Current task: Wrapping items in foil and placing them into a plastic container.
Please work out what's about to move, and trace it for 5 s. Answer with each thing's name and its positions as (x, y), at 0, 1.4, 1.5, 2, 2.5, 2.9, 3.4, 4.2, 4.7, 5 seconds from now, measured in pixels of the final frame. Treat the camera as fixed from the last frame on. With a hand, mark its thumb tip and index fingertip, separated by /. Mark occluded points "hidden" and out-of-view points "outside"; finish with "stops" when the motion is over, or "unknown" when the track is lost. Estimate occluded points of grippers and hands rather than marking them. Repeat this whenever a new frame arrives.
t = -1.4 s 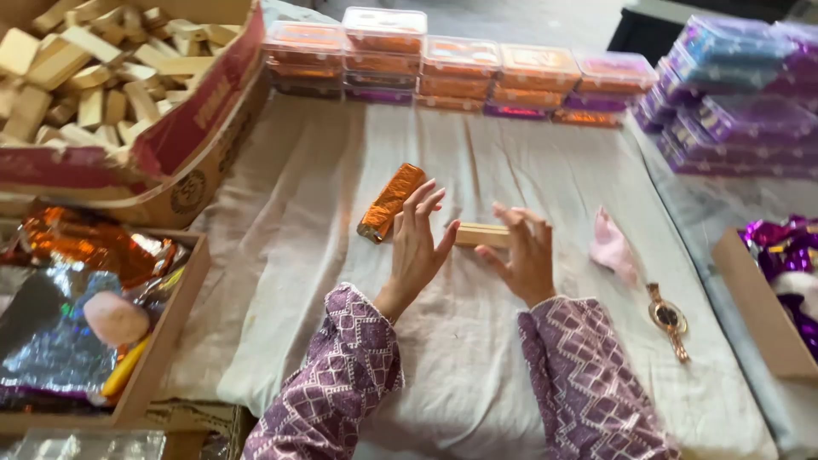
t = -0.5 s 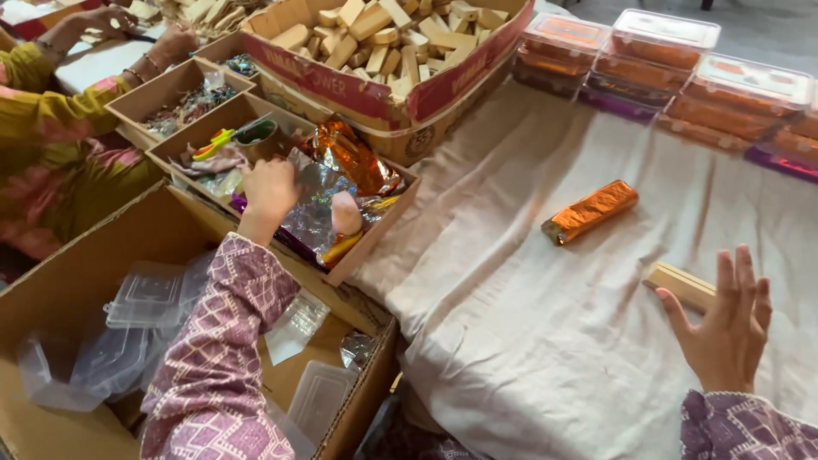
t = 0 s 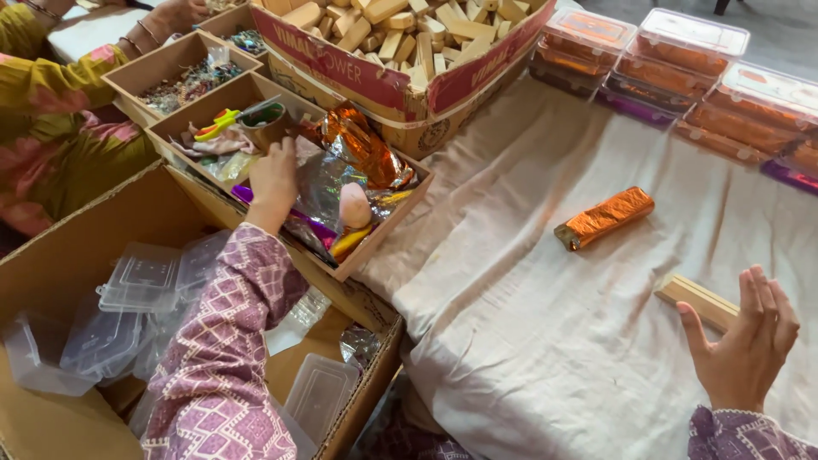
purple and silver foil sheet: (311, 194) (344, 138) (415, 156) (716, 302) (681, 322) (720, 326) (734, 299) (746, 275) (738, 262) (729, 282)
wooden block stack: (699, 303) (699, 303) (699, 303) (699, 303) (699, 303) (699, 303) (699, 303) (699, 303) (729, 327) (753, 319)
left hand: (302, 174)/(291, 147) (337, 90)/(326, 79) (407, 113)/(389, 99) (723, 238)/(727, 228) (680, 249)/(668, 245) (696, 245)/(677, 226) (719, 429)/(746, 375) (702, 288)/(694, 277) (715, 302)/(721, 291) (705, 339)/(727, 321)
right hand: (679, 306)/(745, 275) (700, 303)/(730, 290) (701, 301)/(729, 290) (698, 311)/(728, 284) (686, 312)/(712, 283) (775, 317)/(791, 323) outside (817, 324)/(793, 303) (705, 330)/(735, 305) (748, 341)/(766, 315)

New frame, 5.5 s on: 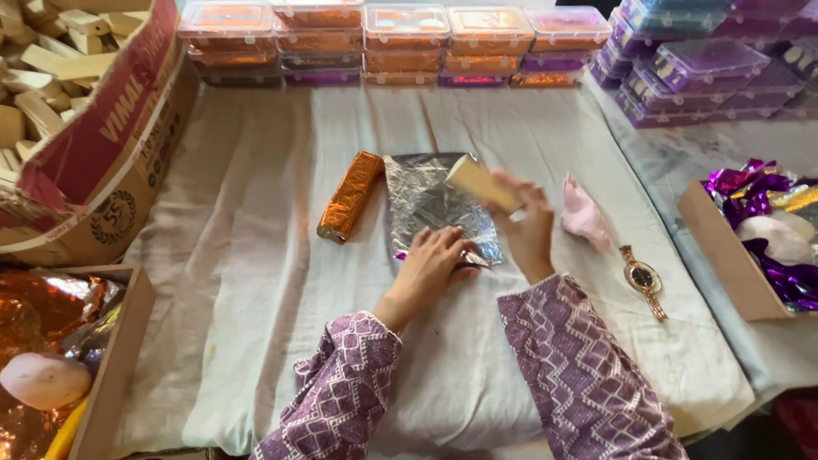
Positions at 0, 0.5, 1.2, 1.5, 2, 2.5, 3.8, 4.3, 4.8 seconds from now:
wooden block stack: (484, 185) (459, 218) (452, 240) (451, 238) (448, 236) (452, 234) (449, 228) (449, 224) hidden
left hand: (475, 270)/(470, 245) (469, 253)/(455, 245) (443, 249)/(446, 218) (439, 245)/(443, 216) (444, 251)/(438, 215) (449, 269)/(453, 223) (439, 239)/(443, 223) (435, 238)/(440, 225) (443, 259)/(441, 227)
right hand: (482, 201)/(500, 173) (463, 230)/(466, 203) (460, 239)/(456, 217) (459, 237)/(456, 213) (461, 241)/(460, 212) (465, 247)/(460, 213) (462, 238)/(460, 214) (463, 234)/(461, 214) (462, 228)/(459, 219)

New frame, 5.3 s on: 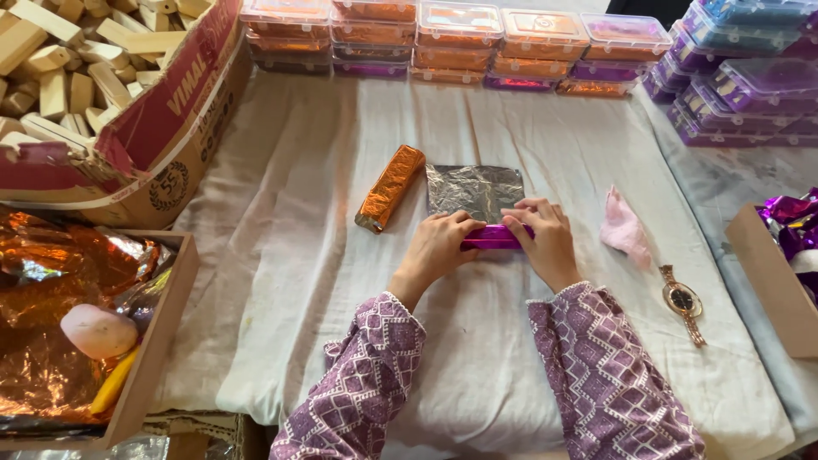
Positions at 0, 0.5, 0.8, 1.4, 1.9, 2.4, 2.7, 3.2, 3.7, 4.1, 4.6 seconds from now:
left hand: (477, 254)/(481, 227) (472, 240)/(475, 210) (468, 245)/(473, 216) (478, 240)/(480, 213) (477, 242)/(474, 215) (480, 242)/(470, 222) (473, 241)/(465, 221) (470, 248)/(463, 218) (466, 252)/(460, 221) (464, 242)/(456, 217) (454, 241)/(453, 216)
right hand: (504, 221)/(506, 215) (484, 244)/(489, 216) (488, 246)/(491, 218) (490, 246)/(493, 216) (487, 243)/(493, 213) (486, 254)/(487, 216) (484, 256)/(489, 214) (489, 249)/(500, 217) (488, 253)/(498, 220) (493, 245)/(503, 212) (495, 238)/(506, 220)

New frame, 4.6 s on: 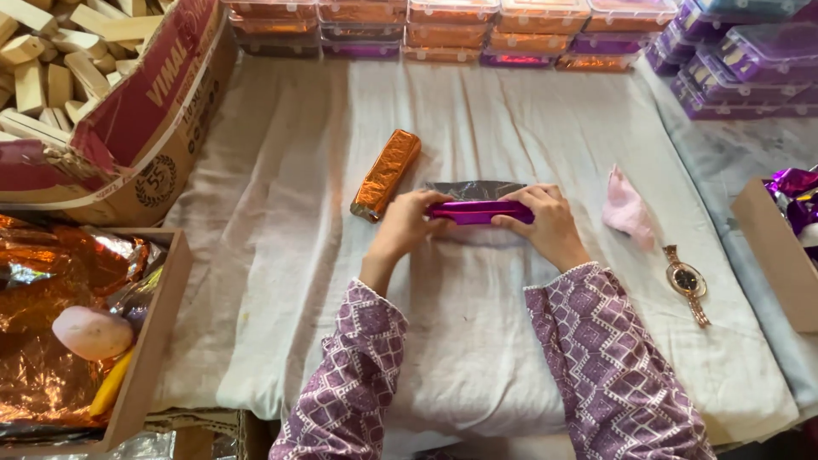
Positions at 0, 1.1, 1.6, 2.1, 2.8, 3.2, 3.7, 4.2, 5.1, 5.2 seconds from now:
purple and silver foil sheet: (476, 208) (476, 215) (476, 216) (472, 224) (483, 215) (490, 216) (486, 211) (478, 209) (488, 198) (490, 197)
left hand: (452, 225)/(450, 199) (374, 171)/(351, 140) (306, 154)/(252, 151) (484, 233)/(471, 177) (479, 229)/(469, 197) (474, 225)/(472, 203) (470, 222)/(468, 207) (478, 209)/(476, 194) (490, 217)/(483, 194) (487, 212)/(487, 191)
right hand: (494, 221)/(506, 201) (492, 223)/(506, 203) (492, 228)/(505, 206) (492, 232)/(501, 213) (497, 225)/(508, 204) (489, 226)/(504, 196) (488, 219)/(500, 198) (493, 213)/(502, 195) (496, 215)/(503, 185) (494, 214)/(504, 184)

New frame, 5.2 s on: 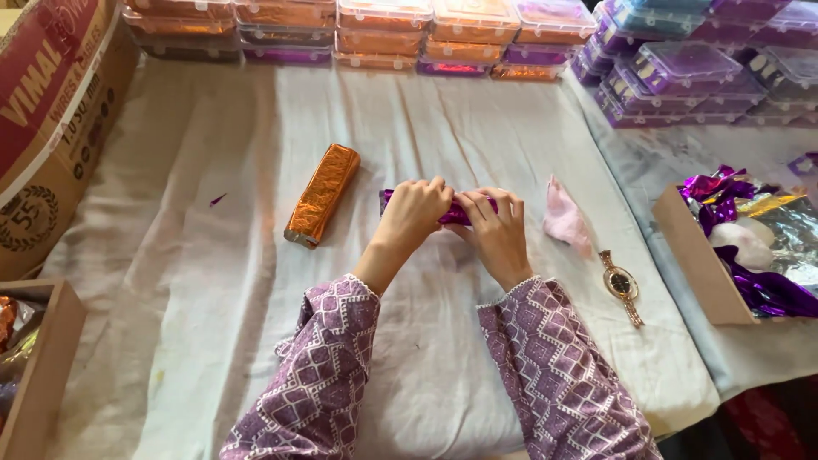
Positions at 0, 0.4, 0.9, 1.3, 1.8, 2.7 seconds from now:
purple and silver foil sheet: (444, 207) (439, 201) (381, 195) (379, 200) (374, 189) (371, 180)
left hand: (441, 223)/(439, 200) (434, 218)/(426, 199) (385, 209)/(369, 196) (380, 203)/(363, 192) (377, 192)/(360, 190) (362, 196)/(358, 187)

